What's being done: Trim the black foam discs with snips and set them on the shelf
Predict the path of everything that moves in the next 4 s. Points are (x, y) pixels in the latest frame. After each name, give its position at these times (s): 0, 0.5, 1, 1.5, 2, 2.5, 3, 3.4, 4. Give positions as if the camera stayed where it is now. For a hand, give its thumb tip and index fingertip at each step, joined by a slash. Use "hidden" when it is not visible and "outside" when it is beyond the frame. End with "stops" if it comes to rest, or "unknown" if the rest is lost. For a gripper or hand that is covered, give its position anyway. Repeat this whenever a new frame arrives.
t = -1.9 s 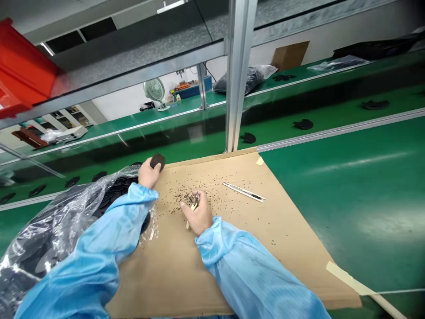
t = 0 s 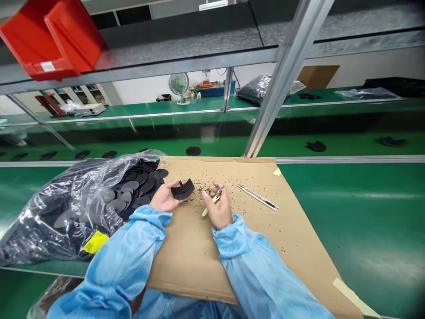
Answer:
black foam disc: (183, 190) (178, 187) (176, 191) (179, 193) (178, 194) (177, 184) (176, 193) (179, 197) (180, 199)
small metal snips: (214, 199) (205, 194) (200, 198) (195, 200) (194, 200) (200, 199) (194, 203) (190, 206) (190, 207)
left hand: (181, 181)/(182, 179) (179, 187)/(177, 184) (180, 187)/(177, 185) (182, 188)/(181, 185) (182, 188)/(181, 186) (180, 188)/(177, 181) (179, 185)/(181, 184) (184, 187)/(185, 188) (185, 188)/(186, 189)
right hand: (205, 193)/(213, 184) (200, 196)/(204, 184) (195, 201)/(197, 186) (192, 204)/(194, 190) (197, 204)/(194, 193) (198, 202)/(197, 191) (192, 206)/(192, 195) (189, 209)/(188, 197) (191, 211)/(188, 200)

